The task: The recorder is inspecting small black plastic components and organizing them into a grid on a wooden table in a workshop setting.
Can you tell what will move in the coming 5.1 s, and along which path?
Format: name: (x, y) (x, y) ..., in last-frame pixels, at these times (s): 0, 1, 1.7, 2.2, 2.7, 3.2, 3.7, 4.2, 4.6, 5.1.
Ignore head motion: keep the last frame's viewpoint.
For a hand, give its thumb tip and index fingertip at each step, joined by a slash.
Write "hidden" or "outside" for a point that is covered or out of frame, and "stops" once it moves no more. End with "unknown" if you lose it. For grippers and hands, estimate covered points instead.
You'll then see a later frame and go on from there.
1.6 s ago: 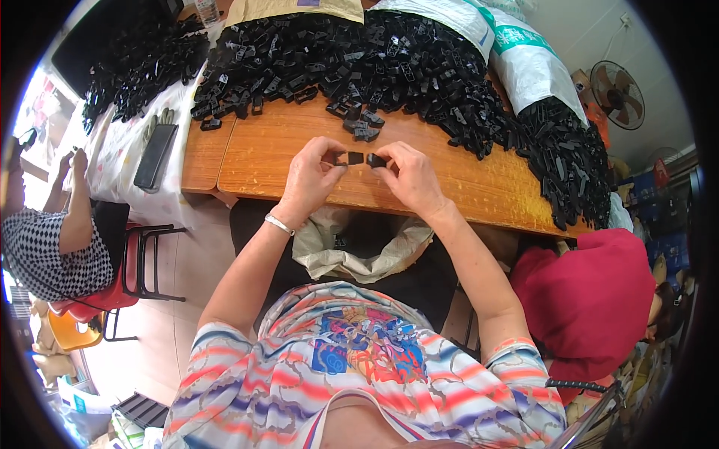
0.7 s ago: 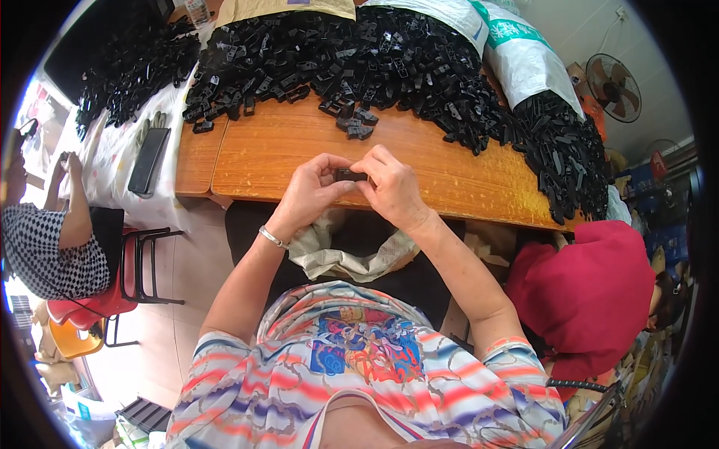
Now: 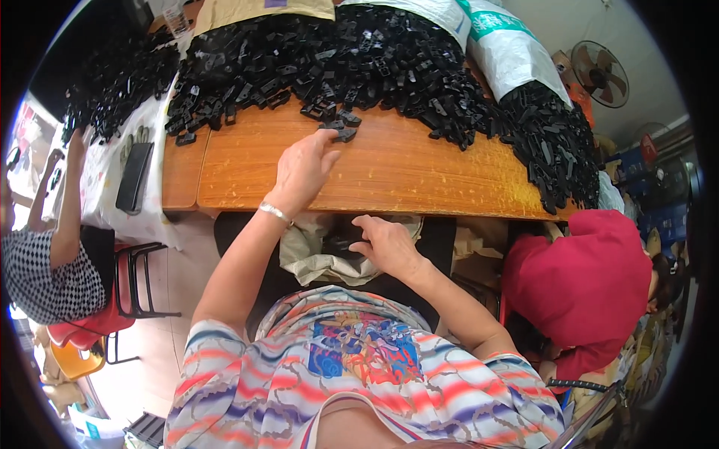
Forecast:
black plastic buckle frame: (344, 134) (346, 165) (341, 168) (344, 170) (339, 170) (355, 175) (355, 203) hidden hidden hidden
black plastic buckle insert: hidden (406, 141) (384, 177) (383, 170) (351, 170) (361, 176) (360, 203) hidden hidden hidden
black plastic buckle frame: hidden (339, 123) (339, 123) (339, 123) (339, 123) (339, 123) (339, 123) (342, 123) (347, 124) (357, 143)
black plastic buckle insert: hidden (385, 133) (385, 133) (385, 133) (385, 133) (385, 133) (385, 133) (385, 133) (378, 134) (364, 154)
left hand: (339, 158)/(336, 142) (339, 173)/(341, 158) (333, 175)/(334, 160) (332, 176)/(335, 161) (335, 177)/(335, 162) (347, 174)/(345, 166) (349, 202)/(351, 189) (336, 133)/(338, 118) (340, 131)/(339, 119) (353, 151)/(355, 140)
right hand: (354, 245)/(360, 227) (399, 145)/(400, 132) (378, 188)/(392, 171) (382, 178)/(389, 166) (353, 174)/(351, 162) (359, 183)/(356, 167) (355, 211)/(360, 199) (395, 148)/(391, 140) (386, 127)/(385, 121) (366, 153)/(363, 136)

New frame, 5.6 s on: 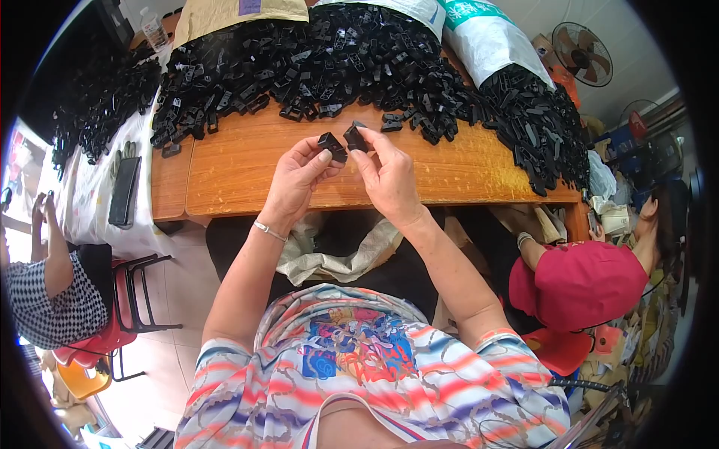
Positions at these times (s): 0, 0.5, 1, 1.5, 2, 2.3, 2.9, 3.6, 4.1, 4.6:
black plastic buckle frame: (331, 146) (338, 149) (343, 149) (338, 155) (340, 221) hidden hidden hidden hidden hidden
black plastic buckle insert: (355, 139) (351, 153) (356, 154) (350, 162) hidden hidden hidden hidden hidden hidden
black plastic buckle insert: (361, 126) (361, 126) (361, 126) (361, 126) (361, 126) (363, 128) (358, 154) (343, 155) (341, 159) (350, 177)
black plastic buckle frame: hidden hidden hidden hidden hidden hidden hidden (316, 144) (328, 164) (343, 180)
left hand: (328, 150)/(331, 141) (334, 158)/(338, 145) (339, 158)/(342, 145) (346, 166)/(342, 147) (345, 223)/(341, 207) (335, 158)/(332, 144) (329, 123)/(327, 117) (300, 141)/(314, 139) (314, 148)/(334, 151) (338, 183)/(343, 177)
right hand: (354, 156)/(357, 134) (350, 162)/(354, 145) (356, 163)/(358, 145) (352, 171)/(351, 153) (363, 200)/(365, 189) (367, 134)/(371, 130) (348, 159)/(362, 156) (353, 166)/(354, 152) (354, 160)/(345, 150) (346, 191)/(345, 174)

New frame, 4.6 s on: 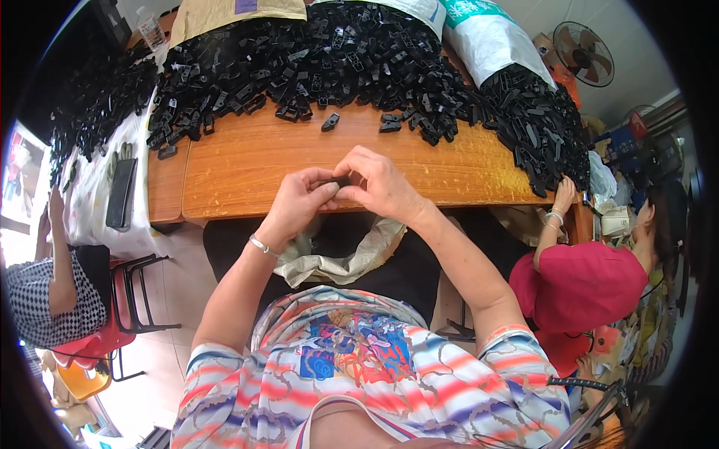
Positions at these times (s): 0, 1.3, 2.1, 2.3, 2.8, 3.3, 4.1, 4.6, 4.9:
black plastic buckle frame: hidden (308, 117) (319, 166) (319, 165) (319, 169) (321, 171) hidden hidden hidden
black plastic buckle insert: (390, 127) (376, 136) (341, 160) (333, 164) (328, 168) (331, 171) hidden hidden hidden
black plastic buckle insert: (330, 122) (330, 122) (330, 122) (330, 122) (330, 122) (330, 122) (330, 122) (333, 134) (351, 149)
left hand: (334, 185)/(339, 178) (303, 122)/(305, 112) (320, 173)/(317, 157) (321, 174)/(318, 157) (321, 176)/(317, 161) (330, 176)/(329, 158) (299, 182)/(296, 172) (285, 125)/(273, 111) (279, 129)/(281, 120)
right hand: (341, 193)/(340, 175) (383, 140)/(384, 130) (349, 165)/(348, 154) (335, 169)/(334, 157) (334, 168)/(333, 163) (334, 180)/(334, 161) (347, 195)/(346, 181) (343, 131)/(335, 121) (352, 154)/(353, 140)

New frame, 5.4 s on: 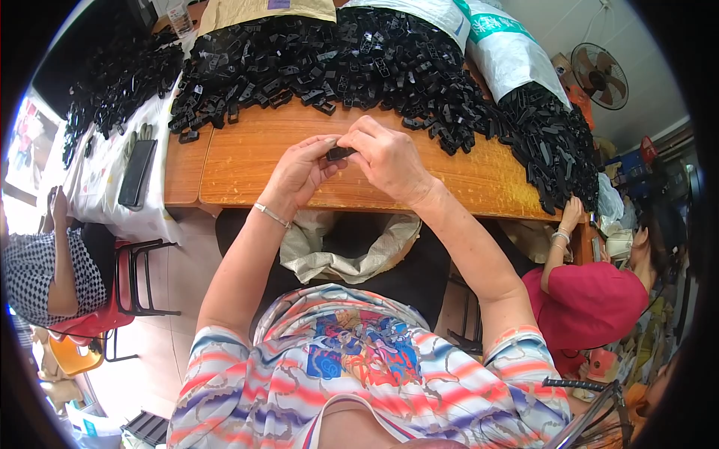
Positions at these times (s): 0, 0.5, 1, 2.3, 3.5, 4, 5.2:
black plastic buckle frame: hidden hidden hidden (347, 140) (354, 146) (348, 215) hidden
black plastic buckle insert: hidden hidden hidden (376, 137) (367, 152) hidden hidden
left hand: (326, 137)/(339, 135) (344, 165)/(346, 151) (329, 167)/(330, 153) (340, 140)/(344, 133) (353, 153)/(353, 139) (352, 225)/(354, 212) (318, 108)/(309, 102)
right hand: (353, 154)/(347, 144) (350, 169)/(349, 153) (356, 234)/(359, 218) (378, 145)/(381, 134) (362, 160)/(367, 145) (382, 190)/(385, 182) (366, 170)/(379, 150)

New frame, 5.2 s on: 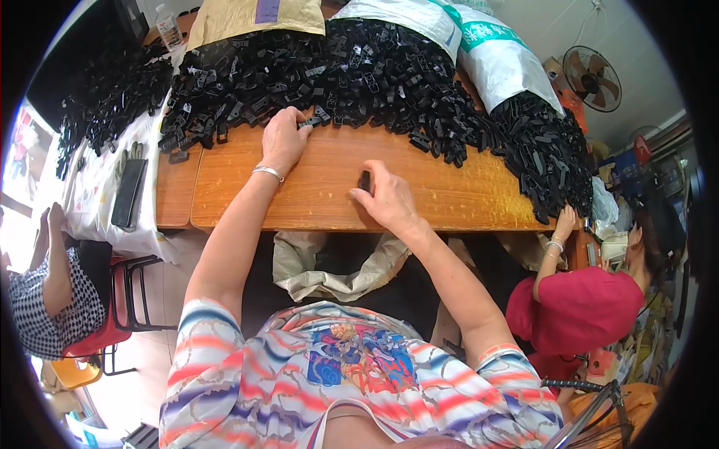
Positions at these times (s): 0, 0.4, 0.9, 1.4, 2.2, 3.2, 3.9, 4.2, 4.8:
black plastic buckle frame: (308, 121) (317, 144) (334, 174) (346, 183) hidden hidden hidden hidden hidden
black plastic buckle insert: (365, 181) (359, 186) (348, 172) (353, 183) hidden hidden hidden hidden hidden
black plastic buckle frame: hidden hidden hidden hidden hidden (314, 154) (336, 161) (333, 166) (347, 238)
black plastic buckle insert: hidden hidden hidden hidden hidden (358, 150) (348, 167) (345, 174) hidden
left hand: (308, 124)/(299, 118) (307, 140)/(310, 143) (323, 152)/(342, 158) (341, 181)/(349, 179) (315, 124)/(323, 112) (316, 158)/(313, 147) (329, 167)/(334, 155) (338, 175)/(337, 157) (351, 247)/(349, 228)
right hand: (358, 188)/(370, 167) (370, 185)/(361, 175) (356, 176)/(344, 162) (351, 191)/(346, 174) (356, 229)/(357, 217) (359, 155)/(361, 142) (348, 177)/(353, 161) (346, 185)/(351, 169) (360, 200)/(363, 194)

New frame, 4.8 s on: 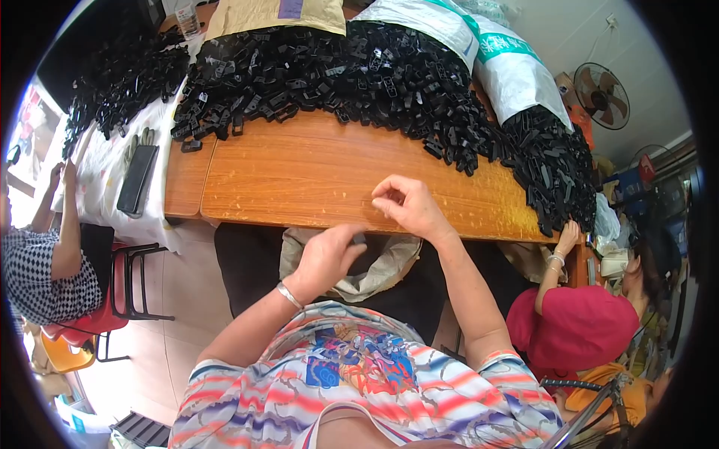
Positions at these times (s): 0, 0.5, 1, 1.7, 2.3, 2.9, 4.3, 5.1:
black plastic buckle frame: hidden hidden hidden (346, 151) (344, 184) hidden hidden hidden
black plastic buckle insert: hidden (341, 117) (362, 150) (366, 170) (363, 187) hidden hidden hidden
black plastic buckle frame: hidden hidden hidden hidden (313, 138) (313, 138) (346, 188) (341, 187)
black plastic buckle insert: hidden hidden hidden hidden hidden hidden (419, 162) (352, 186)
left hand: (361, 248)/(361, 228) (340, 196)/(339, 185) (325, 121)/(333, 101) (333, 141)/(343, 138) (355, 183)/(359, 172) (316, 159)/(310, 150) (334, 198)/(336, 167) (333, 196)/(336, 162)
right hand: (373, 201)/(376, 196) (338, 125)/(345, 113) (363, 155)/(365, 143) (369, 179)/(369, 165) (368, 191)/(364, 177) (353, 251)/(359, 233) (422, 164)/(421, 157) (350, 192)/(350, 178)

